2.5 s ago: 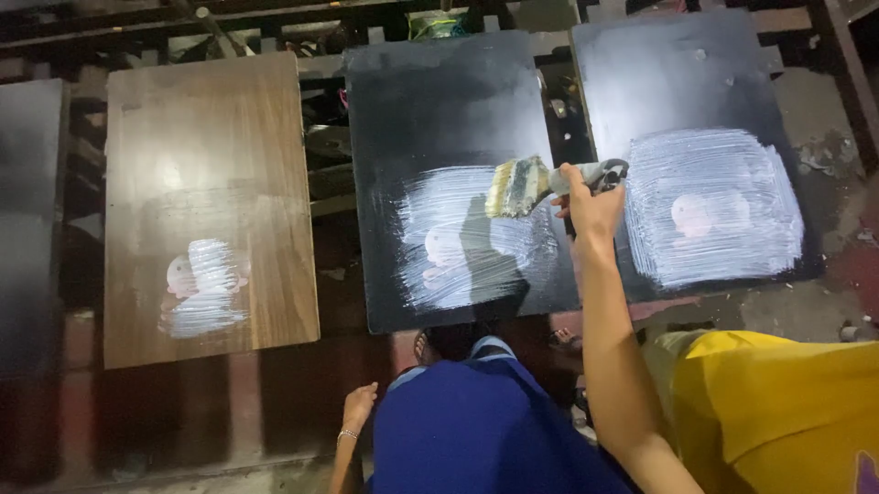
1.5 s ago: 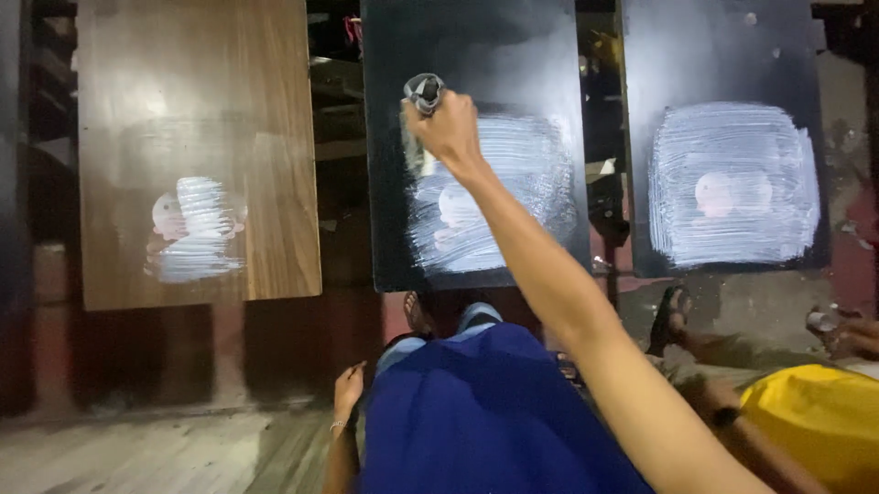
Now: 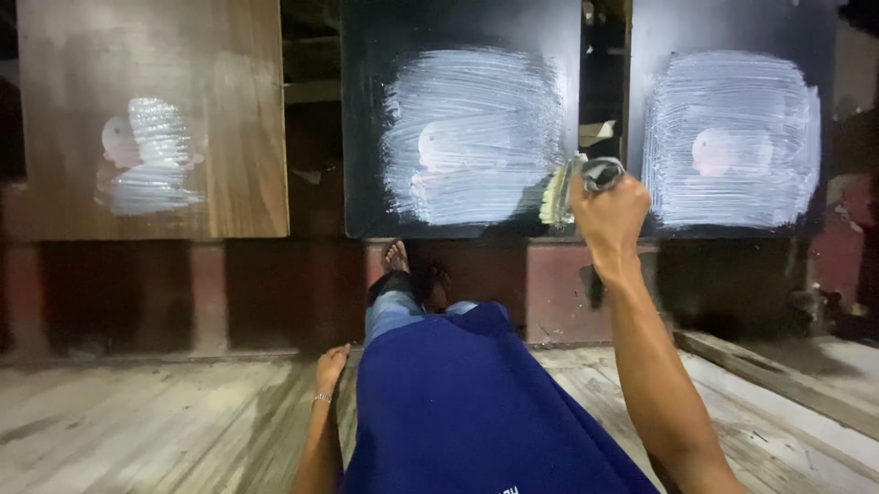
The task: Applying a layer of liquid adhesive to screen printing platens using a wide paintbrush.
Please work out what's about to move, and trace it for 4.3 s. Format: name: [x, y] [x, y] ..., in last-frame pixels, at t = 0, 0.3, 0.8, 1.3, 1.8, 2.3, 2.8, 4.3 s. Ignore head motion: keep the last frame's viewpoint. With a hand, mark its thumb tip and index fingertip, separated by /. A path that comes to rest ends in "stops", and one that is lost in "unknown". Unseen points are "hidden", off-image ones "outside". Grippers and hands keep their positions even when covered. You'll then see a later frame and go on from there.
wide paintbrush with wrapped handle: [578, 185] [401, 119] [436, 33] [583, 31] [543, 192] [531, 138] [504, 188] [354, 38]
left hand: [349, 344]/[345, 345] [329, 318]/[322, 320] [315, 307]/[317, 317] [314, 306]/[314, 309] [311, 349]/[313, 347] [337, 331]/[332, 335] [273, 333]/[272, 337] [227, 342]/[233, 346]
right hand: [576, 178]/[579, 196] [380, 111]/[400, 123] [429, 37]/[422, 30] [582, 19]/[584, 24] [592, 211]/[519, 192] [555, 155]/[535, 152] [485, 180]/[493, 193] [375, 53]/[354, 34]

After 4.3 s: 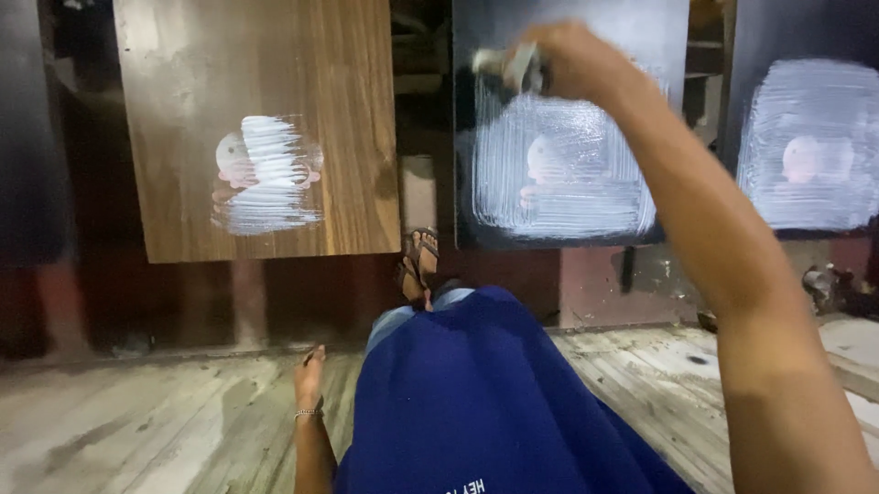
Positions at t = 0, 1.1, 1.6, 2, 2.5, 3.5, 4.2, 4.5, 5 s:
wide paintbrush with wrapped handle: [510, 66] [633, 127] [578, 52] [295, 68] [258, 151] [311, 132] outside [211, 40] [324, 105]
left hand: [322, 348]/[322, 350] [323, 321]/[313, 327] [301, 315]/[298, 319] [220, 325]/[213, 340] [121, 351]/[120, 366] [114, 335]/[122, 338] [142, 320]/[157, 324] [128, 319]/[137, 324] [142, 321]/[148, 324]
right hand: [529, 81]/[512, 62] [635, 105]/[643, 122] [580, 32]/[593, 40] [279, 49]/[298, 73] [255, 144]/[265, 150] [329, 119]/[317, 141] outside [212, 21]/[232, 38] [341, 140]/[326, 126]

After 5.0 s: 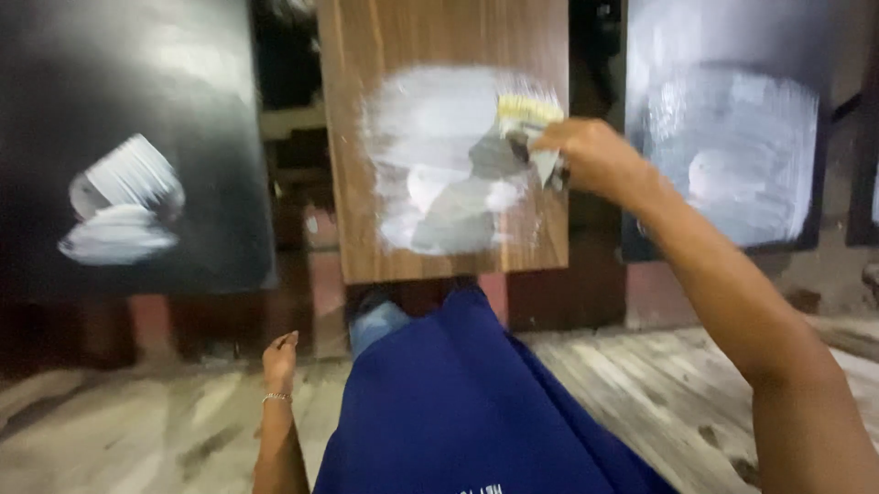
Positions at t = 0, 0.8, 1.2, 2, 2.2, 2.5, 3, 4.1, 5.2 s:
wide paintbrush with wrapped handle: [536, 133] [524, 294] [412, 254] [351, 237] [339, 124] [372, 260] [340, 69] [516, 112] outside
left hand: [295, 335]/[293, 337] [317, 376]/[322, 381] [253, 359]/[258, 352] [253, 380]/[259, 385] [249, 377]/[256, 383] [246, 394]/[252, 400] [241, 378]/[248, 377] [237, 363]/[240, 374] [45, 360]/[56, 369]
right hand: [548, 165]/[537, 153] [531, 323]/[522, 310] [400, 272]/[415, 249] [348, 240]/[347, 231] [347, 139]/[338, 138] [415, 284]/[350, 271] [367, 87]/[342, 70] [507, 93]/[515, 111] outside

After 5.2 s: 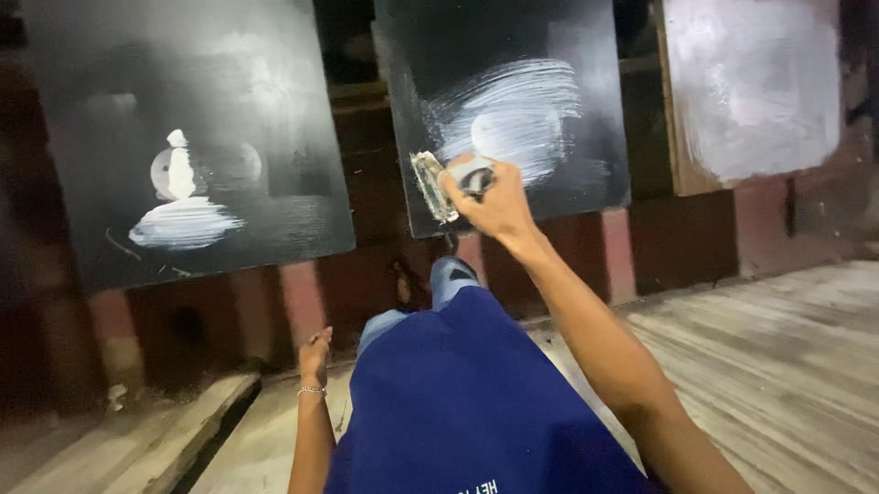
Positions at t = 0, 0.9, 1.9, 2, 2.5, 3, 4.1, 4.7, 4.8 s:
wide paintbrush with wrapped handle: [449, 181] [506, 50] outside [606, 2] [627, 14] [629, 192] [462, 170] [459, 166] [474, 197]
left hand: [331, 331]/[333, 341] [320, 349]/[324, 356] [349, 318]/[343, 327] [350, 308]/[353, 319] [346, 300]/[351, 306] [327, 370]/[333, 369] [299, 374]/[305, 383] [298, 373]/[305, 374] [304, 382]/[308, 386]
right hand: [442, 188]/[449, 192] [489, 41]/[495, 52] outside [625, 31]/[614, 16] [634, 48]/[627, 24] [641, 204]/[637, 203] [476, 179]/[465, 178] [499, 183]/[465, 181] [485, 208]/[483, 203]

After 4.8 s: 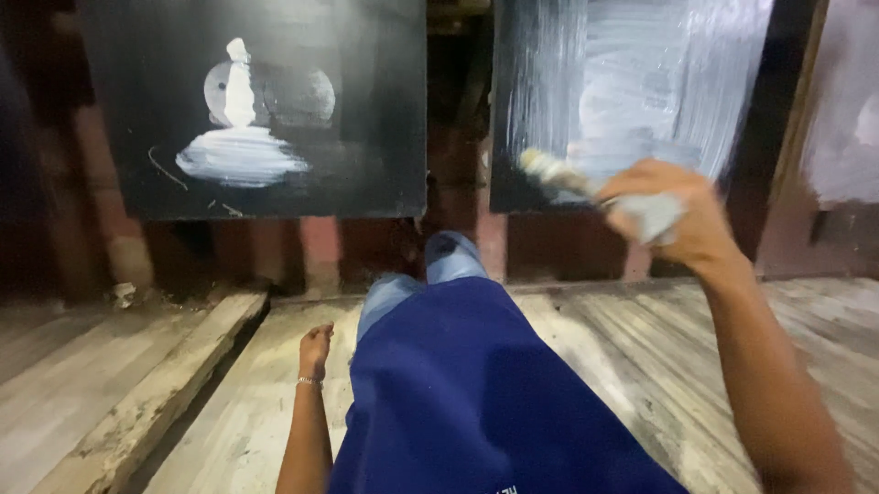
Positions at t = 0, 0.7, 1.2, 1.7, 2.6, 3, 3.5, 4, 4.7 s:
wide paintbrush with wrapped handle: [593, 192] [611, 85] outside outside [255, 133] [308, 43] outside outside outside
left hand: [331, 323]/[333, 326] [314, 306]/[318, 306] [274, 273]/[276, 277] [123, 296]/[133, 289] [69, 305]/[87, 295] [77, 319]/[77, 324] [120, 303]/[119, 313] [149, 299]/[168, 292] [121, 260]/[122, 259]
right hand: [607, 210]/[601, 201] [601, 71]/[601, 89] outside outside/[65, 4] [253, 141]/[250, 136] [317, 27]/[303, 39] outside outside [306, 45]/[298, 16]

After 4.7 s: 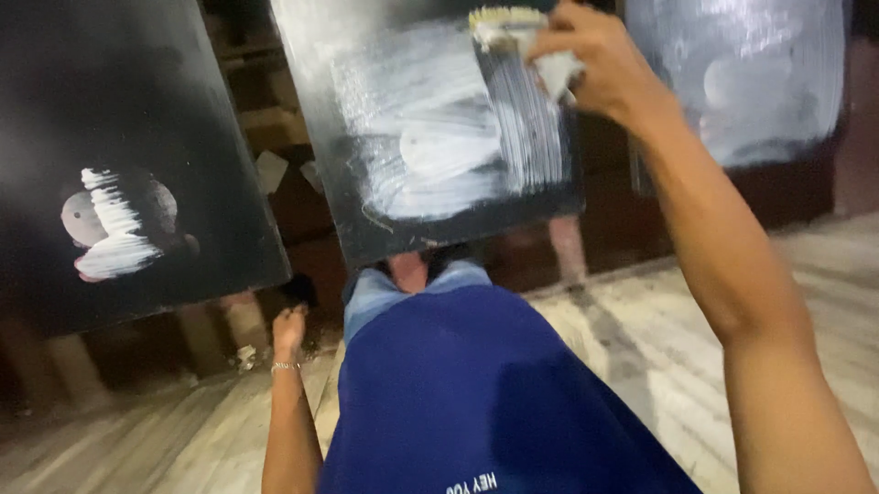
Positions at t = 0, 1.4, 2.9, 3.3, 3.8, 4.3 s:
wide paintbrush with wrapped handle: [529, 41] [352, 226] [411, 144] [501, 36] outside [16, 173]
left hand: [303, 311]/[295, 312] [314, 358]/[317, 368] [303, 345]/[306, 347] [309, 351]/[322, 346] [271, 344]/[281, 341] outside
right hand: [533, 79]/[533, 58] [348, 232]/[347, 223] [388, 157]/[404, 152] [499, 36]/[483, 17] outside outside/[6, 163]

